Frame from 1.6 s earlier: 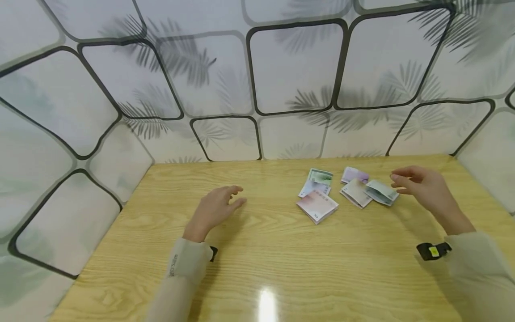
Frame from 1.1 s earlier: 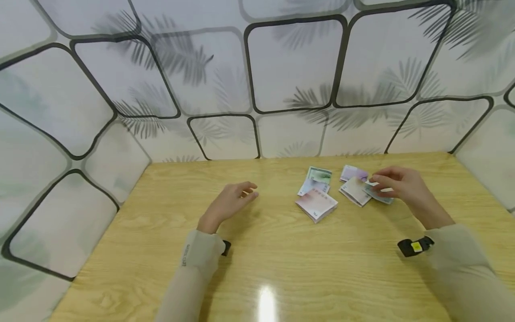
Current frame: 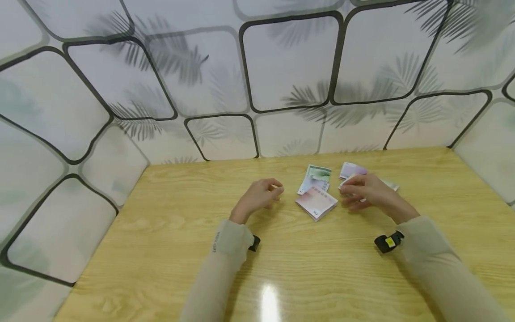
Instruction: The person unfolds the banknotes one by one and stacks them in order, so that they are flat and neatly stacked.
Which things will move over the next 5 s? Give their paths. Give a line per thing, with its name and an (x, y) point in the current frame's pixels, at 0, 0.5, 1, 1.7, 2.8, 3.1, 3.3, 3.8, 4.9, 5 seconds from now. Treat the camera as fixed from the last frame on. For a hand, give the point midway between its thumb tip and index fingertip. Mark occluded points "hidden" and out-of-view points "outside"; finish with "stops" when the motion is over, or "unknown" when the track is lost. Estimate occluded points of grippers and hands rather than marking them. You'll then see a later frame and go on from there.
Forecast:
pink 100 banknote: (317, 203) (317, 203) (317, 203) (319, 202) (316, 201) (315, 192) (311, 189) (308, 186) (306, 192) (306, 193)
left hand: (283, 188) (290, 190) (298, 191) (307, 196) (308, 191) (302, 182) (294, 173) (283, 176) (279, 192) (278, 194)
right hand: (339, 189) (335, 192) (334, 192) (333, 194) (321, 192) (322, 193) (325, 192) (327, 184) (332, 189) (333, 190)

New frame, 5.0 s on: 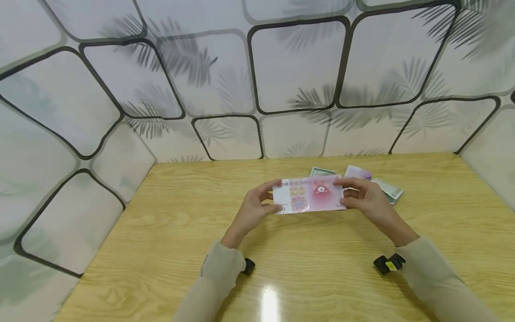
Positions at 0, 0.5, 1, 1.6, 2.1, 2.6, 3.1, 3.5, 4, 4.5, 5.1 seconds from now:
pink 100 banknote: (309, 194) (304, 199) (301, 203) (299, 204) (297, 213) (292, 218) (284, 218) (285, 216) (291, 217) stops
left hand: (281, 194) (277, 199) (276, 201) (273, 203) (272, 209) (269, 213) (264, 217) (258, 212) (261, 198) (288, 186) (323, 182)
right hand: (336, 192) (332, 196) (330, 198) (327, 201) (325, 209) (321, 213) (320, 214) (322, 214) (348, 195) (397, 178) (408, 183)

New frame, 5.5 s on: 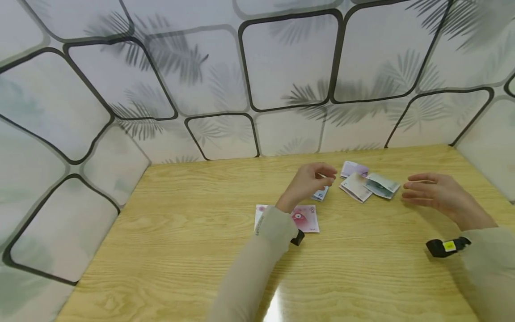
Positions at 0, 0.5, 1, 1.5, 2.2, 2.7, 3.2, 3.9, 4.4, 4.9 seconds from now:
teal 50 banknote: (382, 186) (382, 186) (382, 186) (385, 186) (394, 182) (388, 176) (384, 175) (381, 176) (377, 176) (373, 176)
left hand: (334, 177) (357, 176) (373, 177) (378, 183) (373, 164) (358, 161) (356, 167) (351, 169) (347, 171) (343, 172)
right hand: (406, 182) (400, 187) (400, 186) (400, 185) (399, 182) (406, 174) (410, 171) (406, 172) (402, 172) (400, 172)

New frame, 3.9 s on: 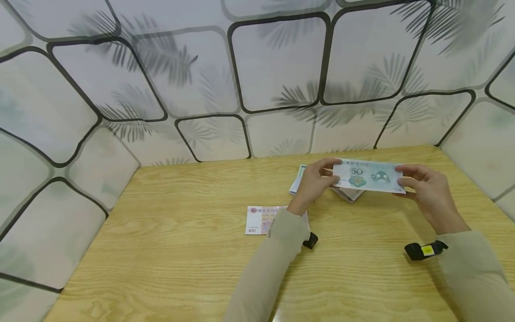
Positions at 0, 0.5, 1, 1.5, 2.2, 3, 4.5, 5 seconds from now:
teal 50 banknote: (369, 176) (365, 177) (361, 176) (348, 182) (336, 186) (317, 190) (278, 197) (275, 205)
left hand: (340, 170) (336, 172) (333, 173) (321, 179) (309, 183) (290, 187) (255, 195) (254, 200)
right hand: (394, 172) (390, 172) (388, 172) (375, 176) (362, 179) (344, 182) (308, 190) (306, 197)

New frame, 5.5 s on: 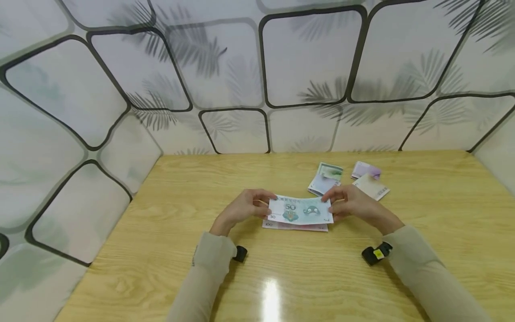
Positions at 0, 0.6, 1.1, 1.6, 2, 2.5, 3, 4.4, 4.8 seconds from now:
left hand: (273, 204) (269, 209) (268, 197) (289, 186) (304, 182) (321, 178) (339, 177) (357, 187) (359, 180)
right hand: (325, 206) (321, 210) (348, 193) (370, 182) (382, 180) (388, 179) (387, 182) stops

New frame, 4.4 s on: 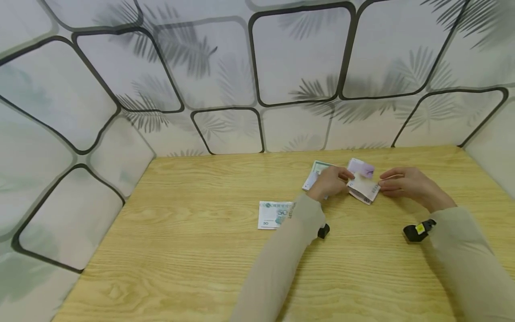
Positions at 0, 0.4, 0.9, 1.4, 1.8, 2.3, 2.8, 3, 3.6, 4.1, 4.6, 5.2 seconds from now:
light brown 20 banknote: (364, 188) (359, 190) (364, 177) (362, 177) (357, 173) (352, 175) (345, 175) (343, 175) (336, 176) (329, 178) (323, 181) (316, 185)
left hand: (351, 184) (353, 177) (342, 163) (335, 164) (332, 166) (327, 170) (319, 171) (316, 171) (309, 172) (302, 175) (296, 179) (289, 183)
right hand: (379, 181) (376, 179) (377, 179) (380, 174) (384, 168) (375, 173) (367, 175) (365, 175) (359, 177) (352, 180) (346, 182) (338, 184)

